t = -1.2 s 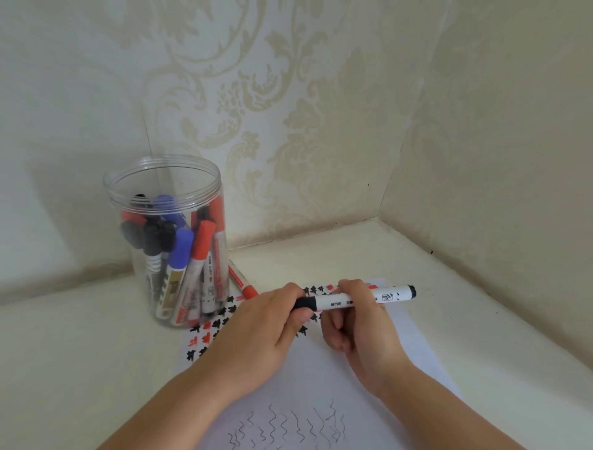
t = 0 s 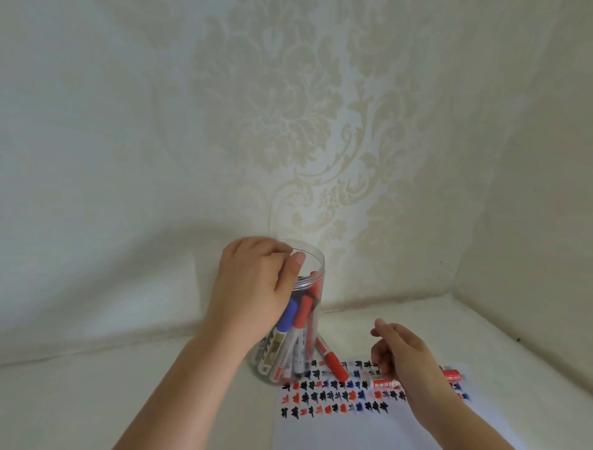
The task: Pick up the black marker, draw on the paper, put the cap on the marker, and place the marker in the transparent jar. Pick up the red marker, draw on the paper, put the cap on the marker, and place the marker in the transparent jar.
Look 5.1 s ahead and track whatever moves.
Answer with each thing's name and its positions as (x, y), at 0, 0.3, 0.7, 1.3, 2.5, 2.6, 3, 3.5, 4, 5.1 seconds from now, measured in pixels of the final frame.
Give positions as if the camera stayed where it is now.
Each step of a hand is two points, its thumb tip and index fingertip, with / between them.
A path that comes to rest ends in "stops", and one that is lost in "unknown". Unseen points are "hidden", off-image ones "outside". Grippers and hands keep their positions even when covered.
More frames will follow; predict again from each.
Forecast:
red marker: (411, 379) (411, 379) (414, 373) (422, 354) (465, 371) (455, 373) (445, 377) (444, 381) (443, 379) (432, 359)
red marker cap: (449, 376) (437, 381) (421, 387) (395, 398) (356, 349) (359, 348) (366, 359) (364, 355) (367, 358) (376, 358)
left hand: (300, 251)/(300, 265) (375, 320)/(384, 319) (396, 385)/(394, 363) (413, 376)/(405, 352) (363, 345)/(372, 335) (369, 350)/(371, 329) (384, 364)/(387, 350) (374, 359)/(377, 339) (375, 364)/(383, 350) (387, 364)/(385, 351)
right hand: (375, 319)/(366, 336) (408, 329)/(402, 338) (427, 370)/(408, 354) (403, 360)/(396, 362) (423, 353)/(427, 372) (404, 365)/(418, 377) (403, 379)/(420, 389) (400, 383)/(423, 393) (403, 384)/(423, 393) (414, 354)/(389, 358)

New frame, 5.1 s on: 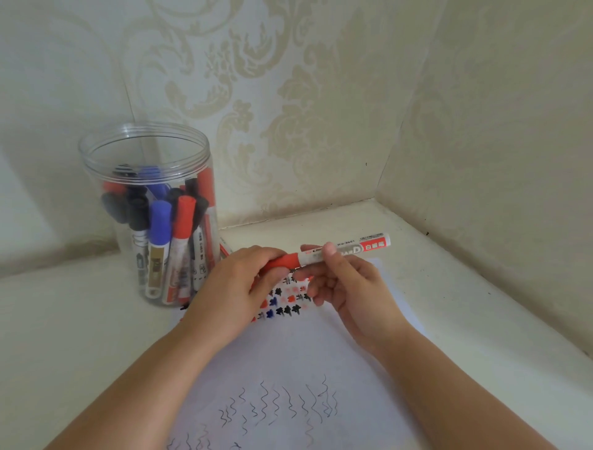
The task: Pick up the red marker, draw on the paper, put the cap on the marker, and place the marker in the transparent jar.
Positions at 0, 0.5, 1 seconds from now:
red marker: (334, 251) (338, 248) (294, 261)
red marker cap: (283, 263) (294, 271) (316, 292)
left hand: (293, 266)/(295, 254) (303, 271)/(300, 269) (292, 270)/(281, 285)
right hand: (321, 251)/(297, 259) (319, 245)/(303, 272) (288, 255)/(302, 279)

